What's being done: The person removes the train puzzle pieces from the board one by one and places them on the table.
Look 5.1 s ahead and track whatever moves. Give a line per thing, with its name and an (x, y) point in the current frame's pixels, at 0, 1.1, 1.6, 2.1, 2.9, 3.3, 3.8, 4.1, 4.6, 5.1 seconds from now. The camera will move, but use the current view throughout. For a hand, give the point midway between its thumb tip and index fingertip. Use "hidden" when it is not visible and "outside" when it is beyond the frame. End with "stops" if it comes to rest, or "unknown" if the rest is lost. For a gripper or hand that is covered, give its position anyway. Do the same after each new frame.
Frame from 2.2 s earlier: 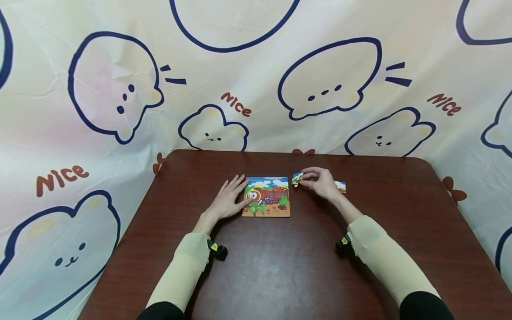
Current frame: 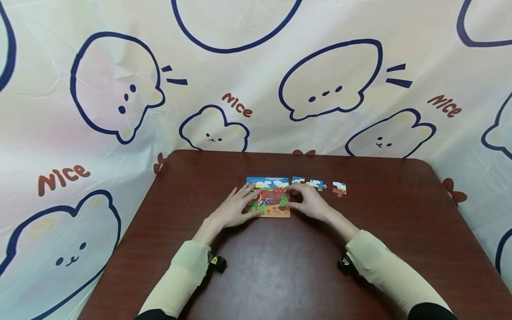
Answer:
right hand: (280, 197) (273, 197) (272, 197) (276, 194) (277, 192) (276, 191) stops

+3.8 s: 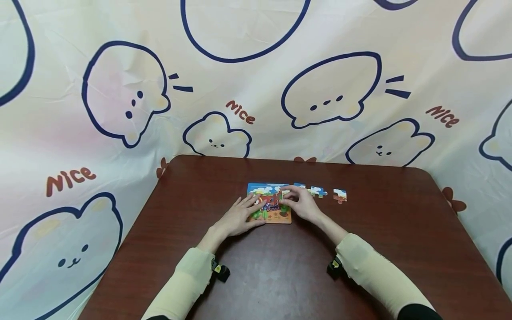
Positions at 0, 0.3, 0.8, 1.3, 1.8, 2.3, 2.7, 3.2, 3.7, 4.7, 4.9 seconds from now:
red puzzle piece with green cactus top: (281, 198) (280, 198) (280, 198) (280, 196) (282, 198) (294, 194) (313, 195) (332, 205) (340, 209) stops
right hand: (275, 195) (275, 197) (275, 196) (274, 195) (275, 197) (290, 194) (312, 196) (330, 203) (339, 207) (342, 212) (342, 212)

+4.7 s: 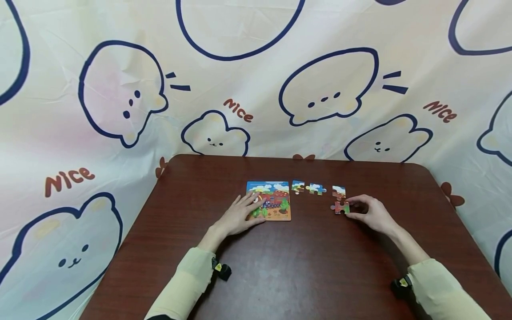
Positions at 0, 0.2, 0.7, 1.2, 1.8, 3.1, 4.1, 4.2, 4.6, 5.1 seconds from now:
red puzzle piece with purple train cars: (269, 202) (269, 202) (269, 202) (269, 202) (269, 202) (269, 201) (276, 198) (281, 197) (295, 196) (311, 200)
right hand: (341, 208) (341, 209) (341, 208) (335, 196) (293, 193) (265, 199) (275, 195) (278, 194) (293, 194) (309, 198)

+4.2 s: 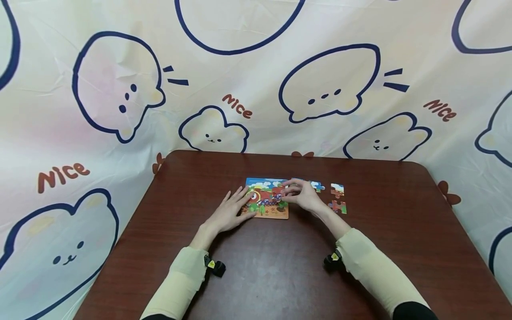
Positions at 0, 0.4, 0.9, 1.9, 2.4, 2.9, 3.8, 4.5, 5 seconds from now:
red puzzle piece with purple train cars: (279, 195) (293, 194) (310, 198) (315, 203) (316, 203) (315, 203) hidden (315, 202) (315, 202)
right hand: (277, 191) (291, 192) (308, 196) (313, 200) (314, 200) (315, 200) (289, 191) (259, 191) (259, 191)

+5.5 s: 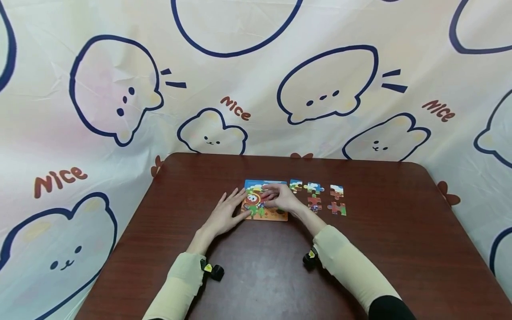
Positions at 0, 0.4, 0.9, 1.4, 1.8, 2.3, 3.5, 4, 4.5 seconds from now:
puzzle piece with train face: (252, 198) (254, 199) (254, 199) (254, 198) (254, 198) (254, 197) (296, 195) (295, 199) (296, 201)
right hand: (257, 196) (258, 199) (257, 196) (257, 197) (254, 199) (255, 197) (294, 196) (293, 199) (296, 202)

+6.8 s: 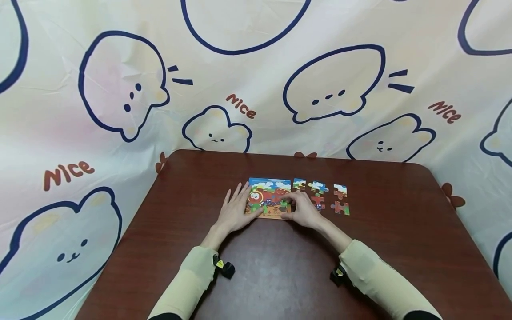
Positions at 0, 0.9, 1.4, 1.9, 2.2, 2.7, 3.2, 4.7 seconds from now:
orange desert corner puzzle piece with rock: (284, 208) (285, 205) (302, 204) (322, 211) (332, 216) (339, 221) (339, 223) hidden
right hand: (274, 207) (275, 204) (295, 202) (317, 209) (327, 215) (333, 220) (333, 223) (283, 199)

